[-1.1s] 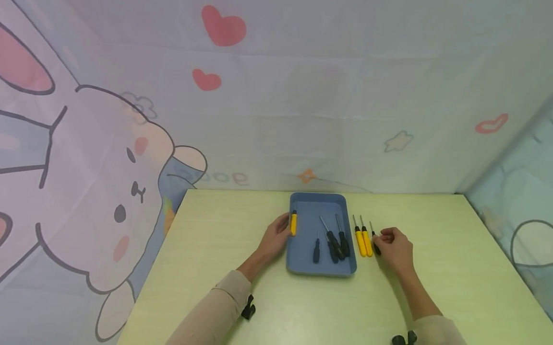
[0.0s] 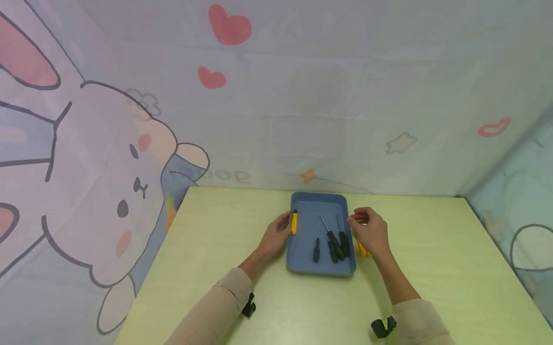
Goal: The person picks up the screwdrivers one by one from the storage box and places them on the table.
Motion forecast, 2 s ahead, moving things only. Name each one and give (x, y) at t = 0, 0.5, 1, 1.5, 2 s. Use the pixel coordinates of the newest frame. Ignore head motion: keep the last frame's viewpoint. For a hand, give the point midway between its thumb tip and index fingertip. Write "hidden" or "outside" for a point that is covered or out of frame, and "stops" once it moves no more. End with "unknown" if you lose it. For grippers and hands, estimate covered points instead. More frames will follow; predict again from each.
right hand: (345, 213) (334, 213) (322, 216) (312, 218) (303, 215)

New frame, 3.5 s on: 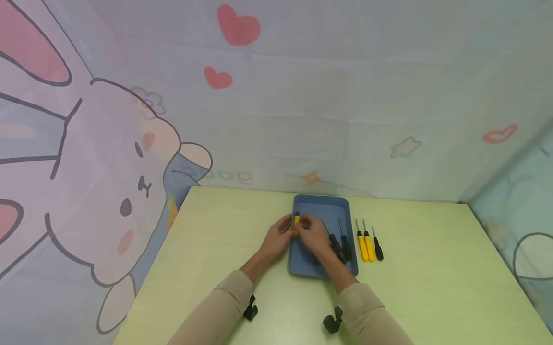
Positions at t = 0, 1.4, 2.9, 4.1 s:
yellow-handled screwdriver: (296, 222) (295, 225) (308, 230) (319, 232)
right hand: (295, 217) (294, 224) (306, 228) (318, 230)

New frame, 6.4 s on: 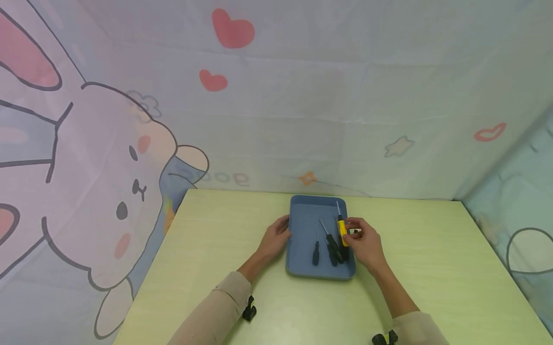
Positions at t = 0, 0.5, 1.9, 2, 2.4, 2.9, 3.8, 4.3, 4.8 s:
yellow-handled screwdriver: (342, 225) (347, 224) (361, 227) (362, 226) (367, 227) (370, 228) (378, 232) stops
right hand: (339, 224) (344, 225) (358, 227) (358, 227) (363, 227) (366, 228) (374, 232) stops

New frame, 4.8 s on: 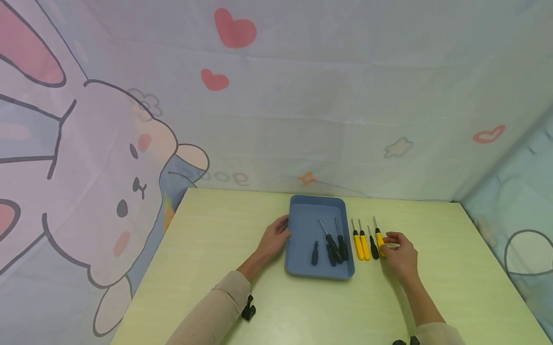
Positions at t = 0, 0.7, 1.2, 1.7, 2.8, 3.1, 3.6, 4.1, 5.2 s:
right hand: (375, 236) (373, 236) (373, 237) (373, 237) (375, 235) (374, 231) (368, 227) (360, 225) (346, 223)

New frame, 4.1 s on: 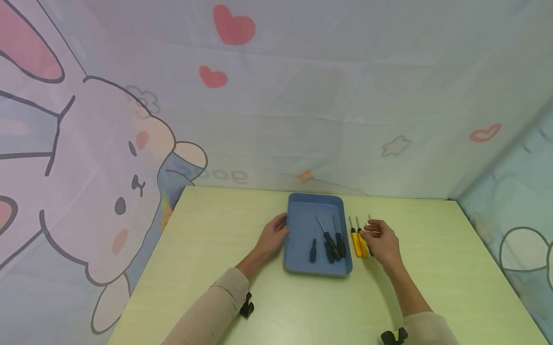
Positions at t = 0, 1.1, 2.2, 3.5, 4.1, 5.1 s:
right hand: (358, 223) (344, 221) (333, 222) stops

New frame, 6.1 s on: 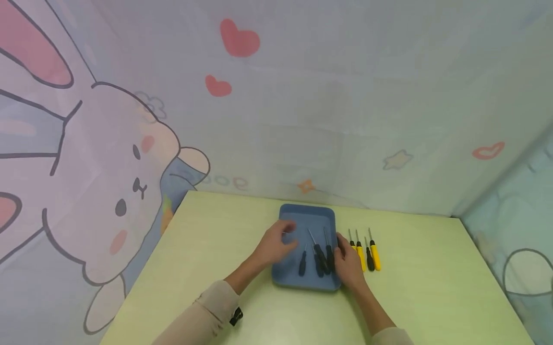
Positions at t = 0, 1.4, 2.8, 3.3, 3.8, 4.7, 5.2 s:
small black screwdriver: (303, 259) (304, 258) (304, 257) (303, 254) (299, 244) (280, 228) (266, 230)
left hand: (292, 229) (300, 253) (298, 259) (298, 255) (294, 244) (277, 229) (265, 228)

